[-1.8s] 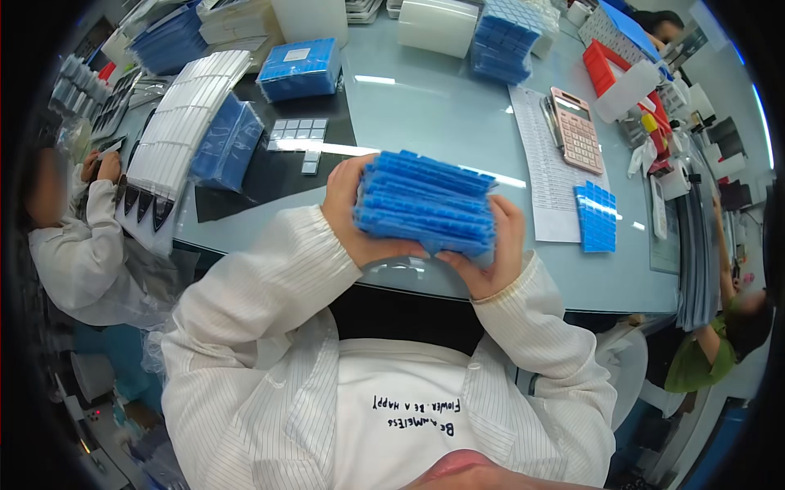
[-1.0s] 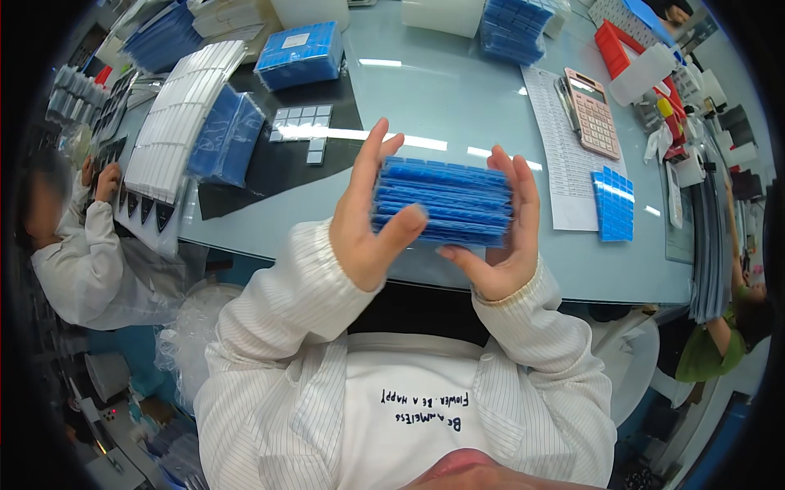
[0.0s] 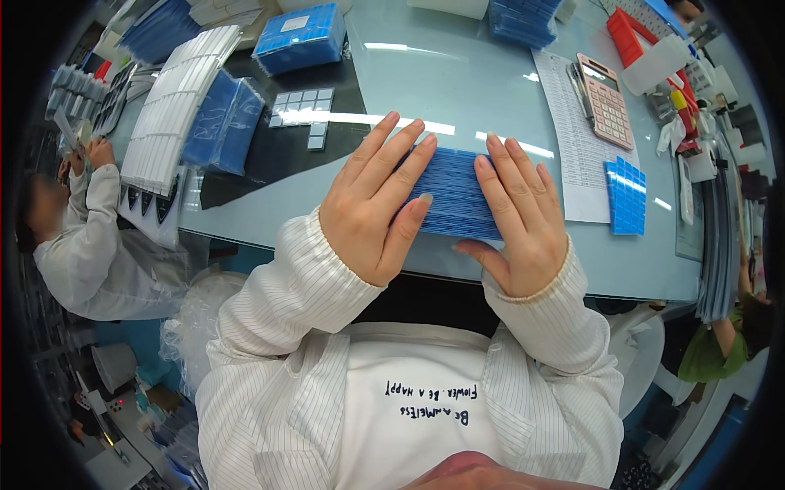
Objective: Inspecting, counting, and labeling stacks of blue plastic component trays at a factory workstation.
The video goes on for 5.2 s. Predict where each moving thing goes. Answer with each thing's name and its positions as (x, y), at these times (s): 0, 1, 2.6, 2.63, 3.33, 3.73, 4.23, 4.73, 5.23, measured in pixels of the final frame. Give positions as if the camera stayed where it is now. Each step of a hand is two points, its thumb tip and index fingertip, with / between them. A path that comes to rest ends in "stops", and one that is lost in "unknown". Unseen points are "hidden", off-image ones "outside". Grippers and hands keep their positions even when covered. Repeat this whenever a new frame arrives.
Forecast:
stack of blue component trays: (449, 194) (448, 193) (488, 193) (501, 183) (582, 136) (582, 137) (536, 166) stops
glossy roll of clear film: (449, 6) (449, 6) (449, 6) (449, 6) (449, 6) (449, 6) outside outside outside
left hand: (429, 204)/(425, 144) (446, 265)/(377, 130) (459, 178)/(442, 133) (482, 159)/(453, 126) (548, 71)/(548, 90) (550, 76)/(546, 95) (447, 5)/outside (442, 0)/(445, 1) (441, 75)/(441, 75)
right hand: (471, 257)/(489, 155) (457, 238)/(533, 155) (519, 211)/(511, 165) (535, 199)/(520, 162) (603, 139)/(587, 171) (621, 138)/(588, 177) (643, 202)/(627, 194) outside (448, 7)/(444, 4)

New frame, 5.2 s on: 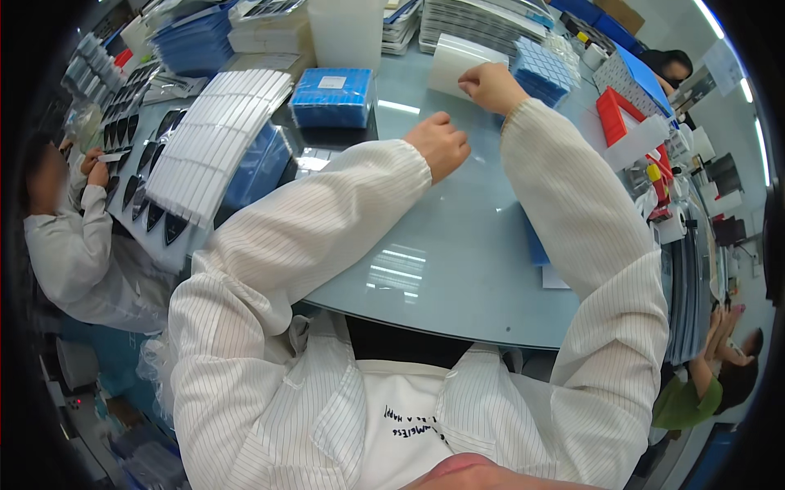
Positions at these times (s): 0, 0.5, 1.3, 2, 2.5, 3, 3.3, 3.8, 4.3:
stack of blue component trays: (536, 243) (536, 243) (536, 243) (559, 223) (555, 226) (552, 282) (552, 299) stops
long clear film sheet: (460, 120) (439, 201) (431, 310) stops
left hand: (451, 154)/(451, 154) (427, 316)/(426, 309) (407, 368)/(433, 348) (571, 177)/(536, 156) (550, 205)/(517, 169) (517, 302)/(526, 234) (497, 322)/(519, 252) (508, 335)/(518, 233) (494, 310)/(522, 241)
right hand: (464, 88)/(460, 84) (467, 87)/(464, 76) (522, 140)/(515, 114) (588, 236)/(557, 253) (570, 241)/(553, 245) (536, 317)/(558, 287) (538, 329)/(598, 297) (516, 329)/(581, 293) (519, 332)/(579, 291)

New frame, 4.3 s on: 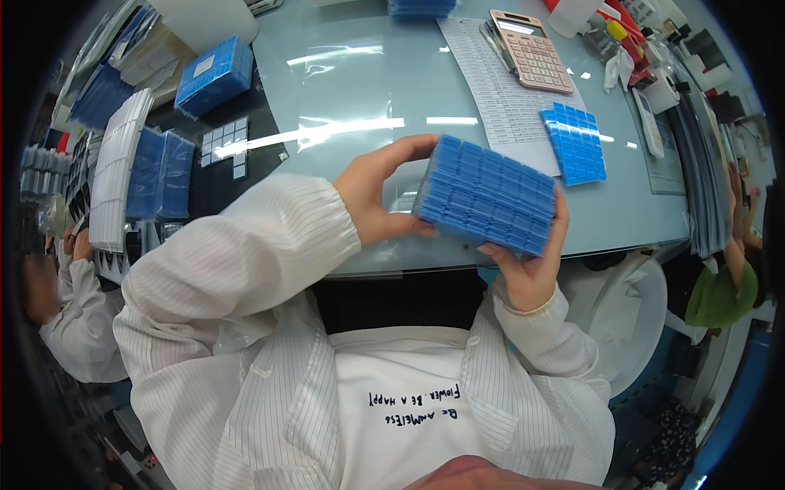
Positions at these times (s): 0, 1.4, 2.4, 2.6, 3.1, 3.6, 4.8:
stack of blue component trays: (487, 196) (358, 167) (359, 178) (358, 178) (360, 175) (355, 174) (353, 180)
left hand: (434, 229)/(443, 134) (324, 155)/(316, 163) (329, 165)/(319, 171) (328, 167)/(313, 171) (334, 167)/(312, 172) (317, 188)/(295, 147) (320, 242)/(284, 122)
right hand: (483, 249)/(551, 180) (385, 154)/(411, 161) (389, 166)/(415, 173) (386, 167)/(414, 172) (391, 160)/(421, 175) (402, 195)/(427, 143) (423, 244)/(404, 133)

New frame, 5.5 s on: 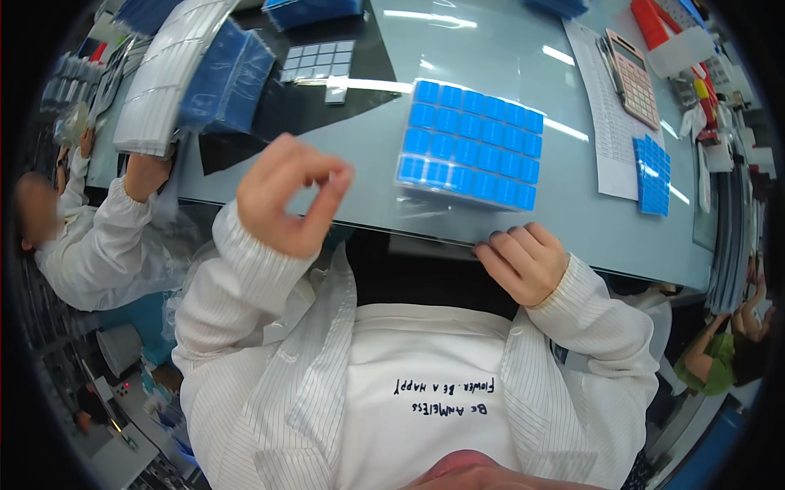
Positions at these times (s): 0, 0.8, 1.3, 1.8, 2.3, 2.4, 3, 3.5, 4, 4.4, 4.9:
long clear film sheet: (439, 230) (479, 216) (472, 208) (467, 207) (454, 217) (456, 214) (454, 189) (461, 186) (462, 184) (466, 183) (459, 177)
left hand: (336, 188)/(341, 172) (421, 209)/(447, 193) (426, 202)/(427, 180) (424, 201)/(429, 156) (446, 161)/(470, 131) (448, 160)/(470, 130) (430, 161)/(443, 148) (417, 180)/(399, 164) (435, 167)/(422, 136) (435, 162)/(431, 133) (421, 160)/(424, 129)
right hand: (487, 258)/(488, 245) (496, 244)/(526, 215) (513, 242)/(524, 219) (514, 223)/(529, 207) (517, 225)/(533, 211) (518, 223)/(534, 216) (512, 203)/(529, 191) (518, 202)/(529, 189) (513, 194)/(539, 131) (520, 178)/(535, 107) (514, 289)/(497, 172)

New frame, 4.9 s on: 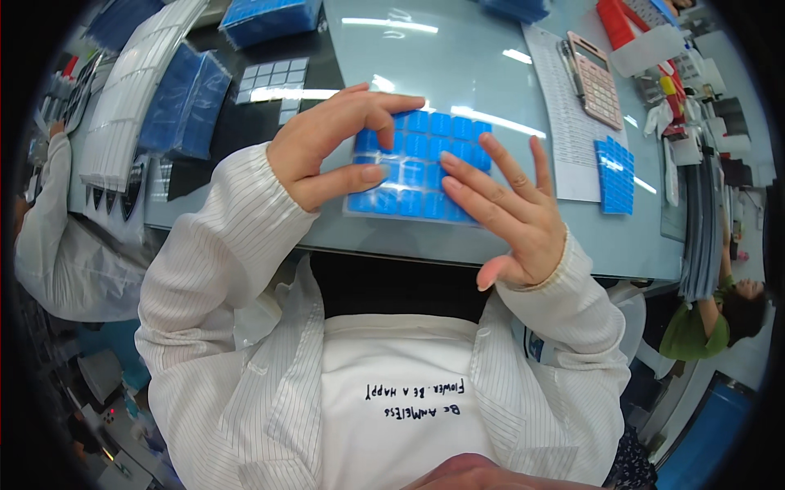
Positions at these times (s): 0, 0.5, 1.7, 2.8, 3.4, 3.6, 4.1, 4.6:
short clear film sheet: hidden hidden hidden (472, 11) (435, 0) outside (427, 14) (394, 215)
slim utility knife: hidden (581, 64) outside hidden hidden hidden hidden (540, 77)
left hand: (376, 176)/(379, 145) (334, 89)/(363, 61) (399, 46)/(396, 21) (392, 12)/outside (372, 2)/outside (308, 54)/outside (366, 201)/(374, 155) (359, 206)/(363, 159)
right hand: (473, 296)/(453, 183) (552, 129)/(557, 94) (434, 3)/outside (496, 57)/(465, 47) (552, 7)/(451, 4) outside (577, 40)/(446, 30) (448, 305)/(402, 240)

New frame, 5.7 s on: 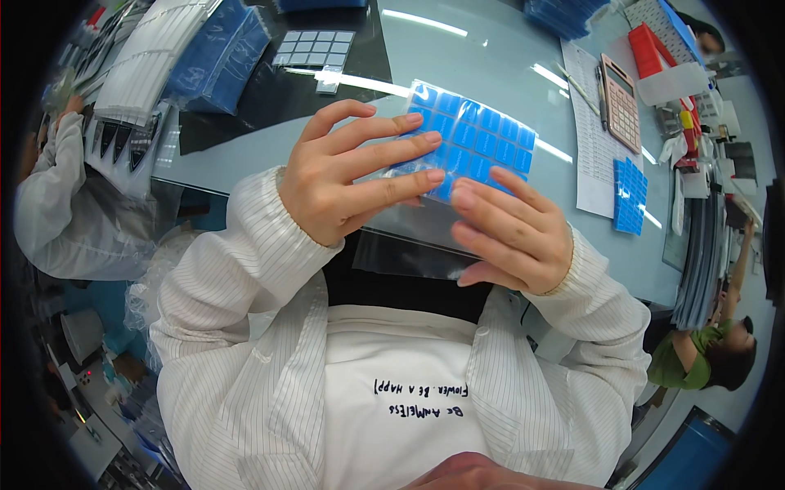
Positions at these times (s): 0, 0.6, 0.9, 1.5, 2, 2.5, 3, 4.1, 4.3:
stack of blue component trays: (469, 145) (467, 151) (469, 153) (465, 152) (458, 148) (444, 146) (491, 142) (614, 181) (614, 181)
short clear film sheet: (442, 190) (450, 185) (451, 183) (448, 181) (445, 169) hidden hidden hidden hidden
translucent white film roll: hidden hidden hidden hidden hidden hidden hidden outside (501, 49)
left hand: (407, 193)/(436, 177) (395, 198)/(427, 201) (385, 187)/(421, 197) (390, 222)/(386, 198) (374, 189)/(432, 146) (357, 68)/(362, 43) (419, 27)/(419, 15) outside (529, 26)/(543, 33)
right hand: (468, 271)/(449, 230) (486, 227)/(470, 219) (488, 226)/(481, 220) (487, 283)/(492, 239) (483, 228)/(461, 154) (457, 220)/(449, 75) (493, 195)/(514, 63) (618, 96)/(651, 17) (550, 70)/outside

